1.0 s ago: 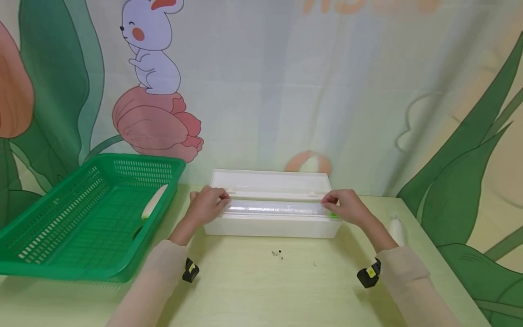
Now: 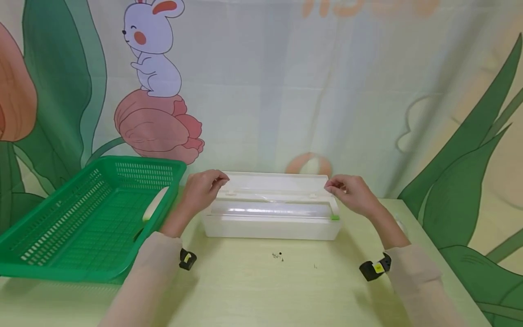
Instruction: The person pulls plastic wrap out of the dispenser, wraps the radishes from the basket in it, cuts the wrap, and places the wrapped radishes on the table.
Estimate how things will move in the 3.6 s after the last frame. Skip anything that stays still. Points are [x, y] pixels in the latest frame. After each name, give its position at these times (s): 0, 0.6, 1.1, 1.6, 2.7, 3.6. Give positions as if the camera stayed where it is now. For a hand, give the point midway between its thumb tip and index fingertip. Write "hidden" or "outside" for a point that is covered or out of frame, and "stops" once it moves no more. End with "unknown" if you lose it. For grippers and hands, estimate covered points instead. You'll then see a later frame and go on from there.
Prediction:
clear plastic wrap sheet: [276, 193] [275, 185] [277, 178] [276, 180] [279, 170] hidden
left hand: [231, 179] [227, 165] [224, 152] [219, 160] [215, 144] unknown
right hand: [322, 187] [324, 173] [332, 157] [336, 157] [346, 143] unknown

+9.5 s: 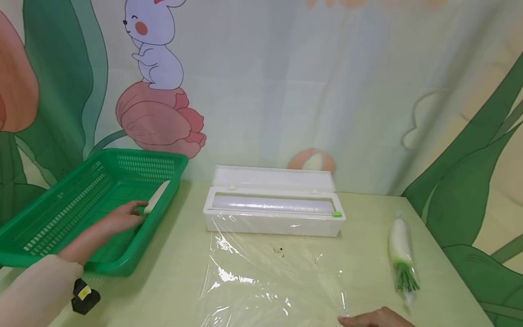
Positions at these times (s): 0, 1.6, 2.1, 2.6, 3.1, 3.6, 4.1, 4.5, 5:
white radish with green stalks: [154, 200] hidden [148, 211] [142, 188] [184, 183] [246, 235] [278, 275] [278, 281] [277, 281]

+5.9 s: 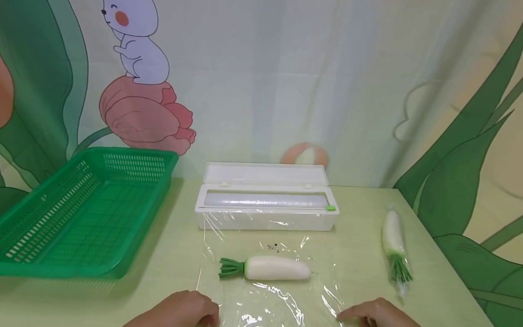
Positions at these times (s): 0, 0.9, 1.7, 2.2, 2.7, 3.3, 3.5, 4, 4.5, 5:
clear plastic wrap sheet: [269, 271] [267, 272] [267, 264] [267, 264] [269, 257] [265, 255] stops
left hand: [211, 316] [205, 313] [209, 284] [209, 280] [212, 262] [214, 232] [215, 231] [213, 235] stops
right hand: [338, 316] [344, 315] [331, 313] [333, 318] [340, 276] [326, 240] [321, 237] stops

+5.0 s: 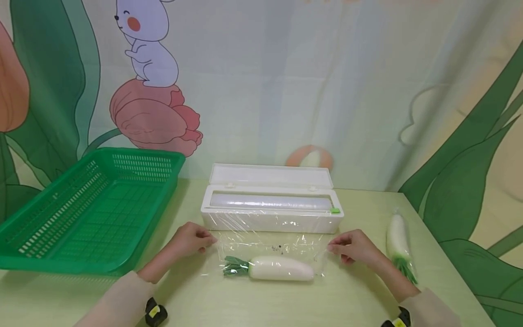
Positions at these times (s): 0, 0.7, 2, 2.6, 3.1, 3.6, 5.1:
small green slide cutter: [335, 211] [335, 211] [339, 211] [334, 212] [298, 211] [248, 208] hidden
left hand: [217, 235] [217, 219] [330, 208] [324, 208] [288, 207] [247, 204] [214, 200]
right hand: [323, 241] [337, 209] [330, 206] stops

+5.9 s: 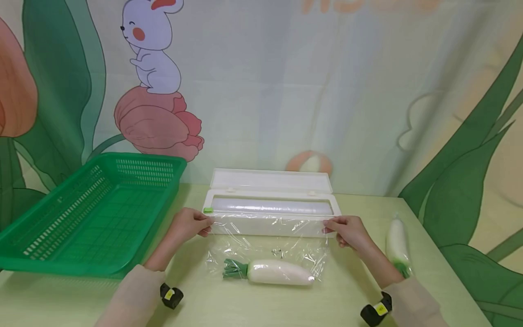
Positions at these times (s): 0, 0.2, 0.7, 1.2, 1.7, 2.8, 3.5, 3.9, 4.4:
clear plastic wrap sheet: [268, 249] [268, 248] [267, 253] [259, 266] [255, 270] [259, 281] [262, 277] [264, 279] [265, 281]
left hand: [217, 218] [216, 218] [215, 216] [213, 223] [206, 247] [210, 268] [211, 247] [219, 245] [228, 253]
right hand: [319, 220] [319, 221] [324, 220] [331, 229] [335, 258] [332, 287] [329, 278] [330, 262] [315, 264]

